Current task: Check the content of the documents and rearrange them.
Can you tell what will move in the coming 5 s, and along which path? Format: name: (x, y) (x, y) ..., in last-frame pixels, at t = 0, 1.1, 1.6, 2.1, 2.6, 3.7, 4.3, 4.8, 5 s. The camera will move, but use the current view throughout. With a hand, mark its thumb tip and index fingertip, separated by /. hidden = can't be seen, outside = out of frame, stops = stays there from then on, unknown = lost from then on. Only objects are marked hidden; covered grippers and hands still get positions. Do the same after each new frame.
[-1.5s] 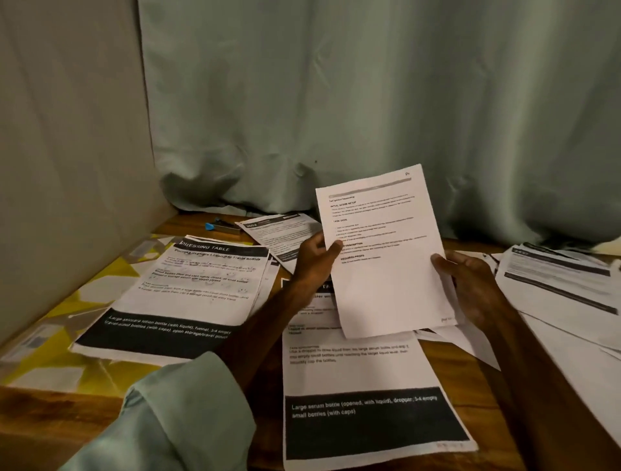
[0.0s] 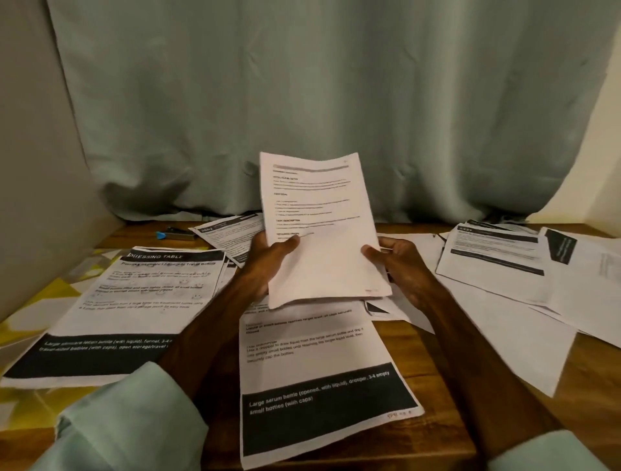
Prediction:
white text sheet with thin grey stripe: (322, 228) (285, 207) (294, 218) (325, 215) (341, 229) (333, 238) (319, 239) stops
2762 Wipe Wall Tiles document: (437, 286) (437, 286) (437, 286) (480, 294) (468, 288) (473, 278) (428, 238) (377, 192) (380, 193)
left hand: (297, 237)/(292, 228) (269, 225)/(257, 223) (274, 232)/(267, 226) (298, 227)/(289, 219) (320, 233)/(310, 224) (362, 262)/(358, 252) (377, 243)/(380, 229) (306, 181)/(306, 190) (307, 180)/(309, 189)
right hand: (365, 246)/(363, 240) (372, 271)/(376, 249) (367, 270)/(369, 256) (380, 271)/(384, 257) (393, 264)/(389, 269) (402, 262)/(411, 263) (388, 235)/(382, 234) (415, 221)/(417, 220) (435, 224)/(436, 222)

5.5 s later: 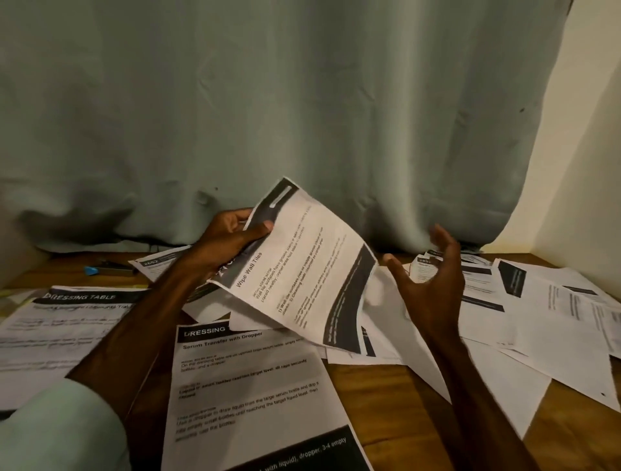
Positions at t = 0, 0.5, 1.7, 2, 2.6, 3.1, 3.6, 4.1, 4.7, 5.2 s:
2762 Wipe Wall Tiles document: (301, 267) (315, 273) (337, 254) (335, 251) (223, 256) (83, 344) (62, 357) stops
2437 Instant Coffee document: (471, 299) (471, 299) (471, 299) (471, 299) (471, 299) (471, 299) (471, 299) (471, 299) (474, 302) (380, 301)
left hand: (271, 226)/(274, 218) (299, 245)/(305, 244) (285, 220)/(287, 213) (281, 218)/(283, 212) (189, 259)/(188, 241) (39, 346)/(18, 301) (187, 324)/(190, 296) (355, 334)/(358, 318) (390, 341)/(388, 327) (353, 279)/(355, 285)
right hand: (387, 255)/(433, 228) (376, 260)/(376, 253) (409, 253)/(407, 242) (402, 257)/(400, 245) (289, 280)/(290, 271) (260, 307)/(259, 300) (287, 320)/(284, 318) (402, 351)/(418, 309) (427, 315)/(435, 307) (352, 360)/(348, 323)

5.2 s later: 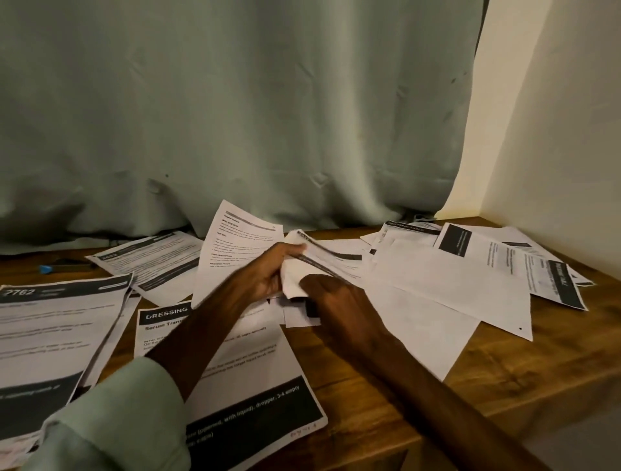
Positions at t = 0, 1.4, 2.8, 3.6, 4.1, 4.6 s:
2437 Instant Coffee document: (325, 264) (318, 233) (307, 265) (218, 268) (46, 211) (118, 236)
left hand: (307, 251)/(311, 256) (277, 252)/(277, 249) (216, 264)/(201, 250) (196, 254)/(200, 248) (38, 246)/(49, 242) (97, 254)/(98, 247)
right hand: (307, 321)/(303, 289) (368, 229)/(369, 221) (340, 265)/(350, 255) (251, 255)/(259, 255) (247, 245)/(241, 257) (253, 270)/(242, 274)

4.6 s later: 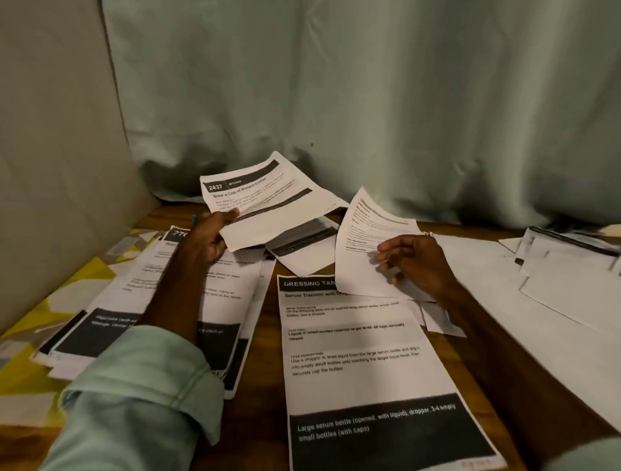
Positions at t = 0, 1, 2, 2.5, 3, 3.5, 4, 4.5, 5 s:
white text sheet with thin grey stripe: (378, 248) (383, 245) (386, 249) (416, 279) stops
2437 Instant Coffee document: (267, 199) (266, 200) (246, 186) (237, 182) (228, 177) (222, 173) (282, 209) (324, 215) (342, 222)
stapled document with narrow black bands: (306, 243) (306, 243) (306, 243) (288, 235) (295, 241) (285, 216) (351, 181) (406, 208) (420, 216)
left hand: (239, 213)/(238, 206) (239, 216)/(235, 208) (222, 210)/(224, 205) unknown
right hand: (388, 258)/(379, 260) (359, 275)/(362, 264) (347, 253)/(350, 253) (284, 243)/(311, 219) (297, 246)/(316, 220) (297, 224)/(305, 201) (328, 180)/(336, 158) (398, 194)/(401, 179) (423, 192)/(412, 190)

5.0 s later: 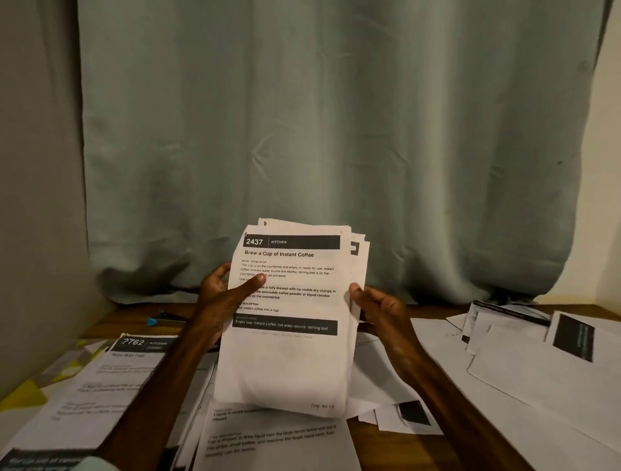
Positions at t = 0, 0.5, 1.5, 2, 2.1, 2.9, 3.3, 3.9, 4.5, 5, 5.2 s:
2437 Instant Coffee document: (288, 320) (322, 320) (315, 316) (283, 293) (274, 290) (277, 299) (282, 302) (291, 304) (274, 302) (277, 308) (275, 308)
stapled document with narrow black bands: (355, 311) (334, 318) (325, 326) (292, 306) (285, 304) (287, 313) (293, 316) (300, 319) (283, 313) (291, 321) (290, 319)
Dressing Table compact powder sheet: (548, 384) (548, 384) (601, 405) (465, 340) (451, 318) (400, 391) (397, 331) (375, 378) (358, 416) (367, 410) (391, 363)
left hand: (261, 280)/(251, 264) (296, 273)/(292, 269) (291, 298)/(291, 291) (264, 290)/(267, 286) (258, 288)/(261, 284) (261, 299)/(267, 298) (262, 299)/(267, 295) (267, 304)/(269, 299) (271, 310)/(279, 324) (267, 315)/(272, 318) (265, 312)/(271, 313)
right hand: (354, 290)/(346, 288) (374, 309)/(377, 292) (501, 391)/(506, 369) (459, 312)/(454, 292) (477, 267)/(470, 253) (427, 345)/(426, 339) (443, 359)/(452, 355) (454, 389)/(457, 375) (360, 391)/(378, 353) (380, 357)/(387, 364) (420, 328)/(426, 333)

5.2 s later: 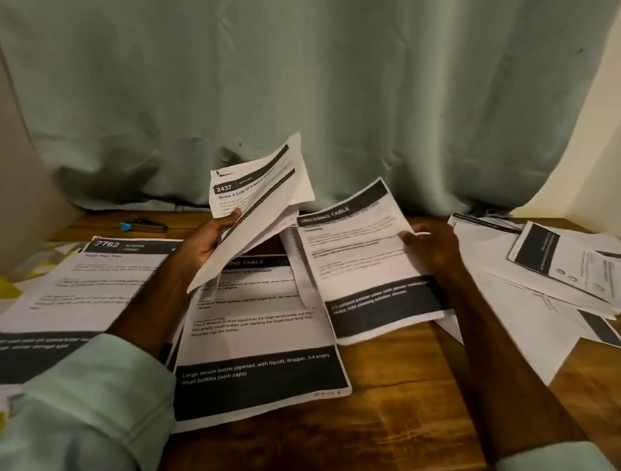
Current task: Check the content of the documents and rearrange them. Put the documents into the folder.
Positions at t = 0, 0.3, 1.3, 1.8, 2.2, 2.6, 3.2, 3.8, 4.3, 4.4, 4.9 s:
white text sheet with thin grey stripe: (299, 267) (299, 267) (299, 267) (299, 267) (299, 267) (299, 267) (358, 251) (352, 250) stops
2437 Instant Coffee document: (254, 209) (253, 209) hidden hidden hidden (259, 241) (248, 237) (223, 214) (218, 213) (220, 212) (225, 214)
stapled document with narrow black bands: (270, 218) (269, 221) hidden hidden hidden (261, 249) (255, 250) (248, 238) (245, 233) (247, 232) (252, 234)
Dressing Table compact powder sheet: (369, 262) (390, 275) (352, 263) (281, 278) (283, 291) (243, 316) (247, 318) (246, 318) (290, 342) (303, 357) (308, 384)
right hand: (400, 230)/(405, 236) (417, 245)/(426, 246) (386, 243)/(391, 243) (308, 247)/(313, 245) (313, 250)/(311, 255) (271, 291)/(285, 269) (326, 267)/(342, 248) (249, 347)/(251, 315) (313, 354)/(314, 346) (324, 358)/(319, 341) (332, 371)/(322, 352)

